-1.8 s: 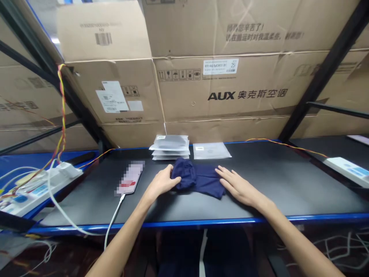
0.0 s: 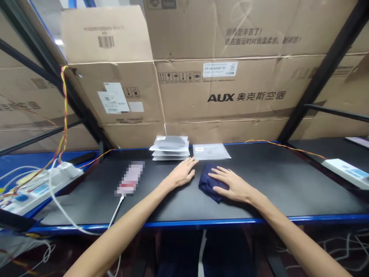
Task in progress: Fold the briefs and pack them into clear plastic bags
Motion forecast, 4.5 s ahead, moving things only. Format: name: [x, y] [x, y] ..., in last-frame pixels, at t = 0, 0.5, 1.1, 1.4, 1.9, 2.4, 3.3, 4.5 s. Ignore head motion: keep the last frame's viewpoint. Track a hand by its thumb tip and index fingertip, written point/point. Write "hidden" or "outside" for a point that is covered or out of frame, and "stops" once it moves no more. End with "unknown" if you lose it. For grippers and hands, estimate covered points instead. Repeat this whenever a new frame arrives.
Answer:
navy blue briefs: [212, 182] [219, 188] [222, 188] [217, 187] [207, 184] [206, 165] stops
clear plastic bag: [211, 152] [206, 161] [204, 164] [205, 164] [208, 163] [206, 163] [206, 162] [204, 165]
left hand: [193, 172]/[198, 162] [195, 179]/[198, 173] [190, 175]/[192, 173] [191, 176]/[198, 175] [194, 176]/[201, 171] [195, 177]/[199, 175] [194, 178]/[198, 176] [190, 179]/[203, 172]
right hand: [214, 190]/[208, 175] [222, 208]/[213, 181] [228, 200]/[217, 186] [225, 199]/[212, 184] [208, 197]/[200, 179] [202, 171]/[205, 164] [206, 173]/[198, 162] [229, 174]/[222, 169]

